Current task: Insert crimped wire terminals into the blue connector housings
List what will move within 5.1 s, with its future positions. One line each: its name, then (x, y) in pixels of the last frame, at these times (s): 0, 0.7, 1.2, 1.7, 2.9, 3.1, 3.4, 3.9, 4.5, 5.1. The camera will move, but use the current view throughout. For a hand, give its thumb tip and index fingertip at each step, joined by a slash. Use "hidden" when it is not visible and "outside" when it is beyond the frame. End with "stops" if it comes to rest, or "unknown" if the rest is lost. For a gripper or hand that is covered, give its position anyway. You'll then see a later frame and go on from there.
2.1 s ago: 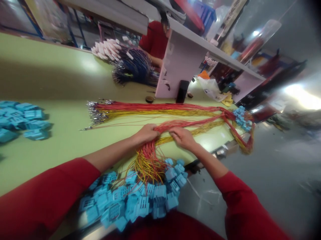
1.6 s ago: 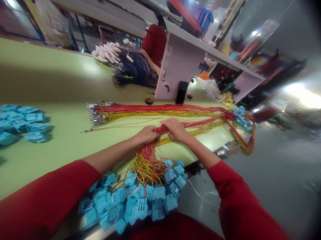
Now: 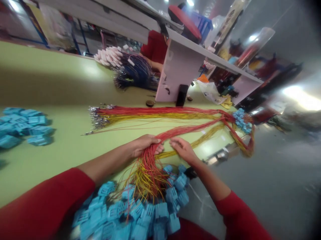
right hand: (171, 145)/(171, 142) (167, 141)/(167, 141) (167, 142)/(166, 142) (166, 144)/(167, 143) (164, 140)/(166, 141) (164, 140)/(166, 141) (164, 139)/(166, 141) (167, 142)/(169, 142) (165, 142)/(168, 142) (163, 140)/(166, 143)

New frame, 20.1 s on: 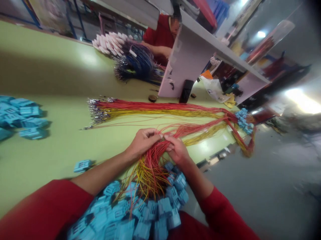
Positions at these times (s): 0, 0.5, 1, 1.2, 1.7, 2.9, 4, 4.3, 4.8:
left hand: (165, 136)/(161, 139) (165, 136)/(161, 139) (165, 135)/(162, 140) (165, 136)/(163, 141) (165, 137)/(162, 141) (165, 140)/(159, 145) (161, 135)/(161, 144) (164, 138)/(163, 146) (160, 131)/(159, 136)
right hand: (164, 136)/(169, 138) (166, 136)/(169, 139) (166, 136)/(169, 138) (166, 136)/(169, 135) (164, 134)/(168, 136) (165, 134)/(168, 136) (166, 134)/(165, 133) (164, 134)/(167, 136) (166, 135)/(168, 135)

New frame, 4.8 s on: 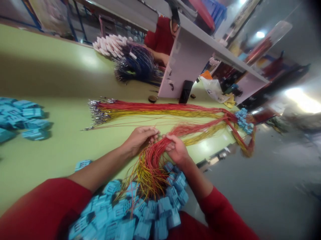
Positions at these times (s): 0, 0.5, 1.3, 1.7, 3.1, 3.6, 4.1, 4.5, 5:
red and yellow wire bundle with blue connectors: (152, 169) (153, 171) (155, 166) (153, 147) (142, 154) (138, 156) (140, 160) (139, 166) (138, 165)
left hand: (160, 131)/(158, 136) (158, 136)/(157, 143) (101, 132)/(109, 127) (87, 158)/(94, 148) (76, 147)/(83, 140) (68, 160)/(78, 155) (80, 192)/(102, 185) (76, 216)/(106, 193) (91, 176)/(104, 170)
right hand: (166, 136)/(167, 135) (164, 134)/(169, 139) (158, 130)/(164, 133) (152, 114)/(159, 119) (136, 140)/(135, 136) (103, 155)/(101, 150) (119, 153)/(119, 154) (121, 166)/(124, 162) (107, 163)/(115, 155)

